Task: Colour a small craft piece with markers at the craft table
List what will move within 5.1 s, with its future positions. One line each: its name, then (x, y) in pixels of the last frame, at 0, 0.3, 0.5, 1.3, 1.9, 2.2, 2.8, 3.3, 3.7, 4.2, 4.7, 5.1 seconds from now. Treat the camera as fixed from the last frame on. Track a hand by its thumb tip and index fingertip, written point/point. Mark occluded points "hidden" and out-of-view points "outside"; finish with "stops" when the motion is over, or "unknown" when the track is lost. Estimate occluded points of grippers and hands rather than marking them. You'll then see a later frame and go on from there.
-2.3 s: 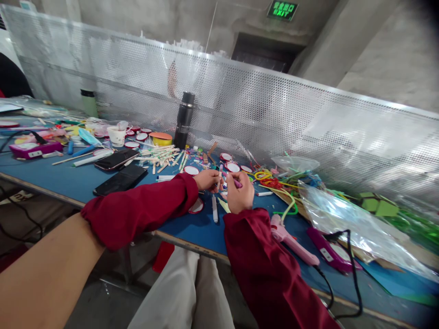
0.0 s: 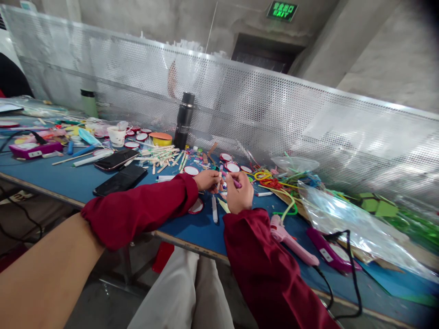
left hand: (223, 179)/(222, 184) (223, 179)/(222, 184) (222, 179)/(222, 184) (222, 179)/(222, 184) (222, 179)/(221, 185) (222, 181)/(220, 184) (221, 183)/(218, 185) (219, 181)/(216, 185) (215, 177)/(214, 181) stops

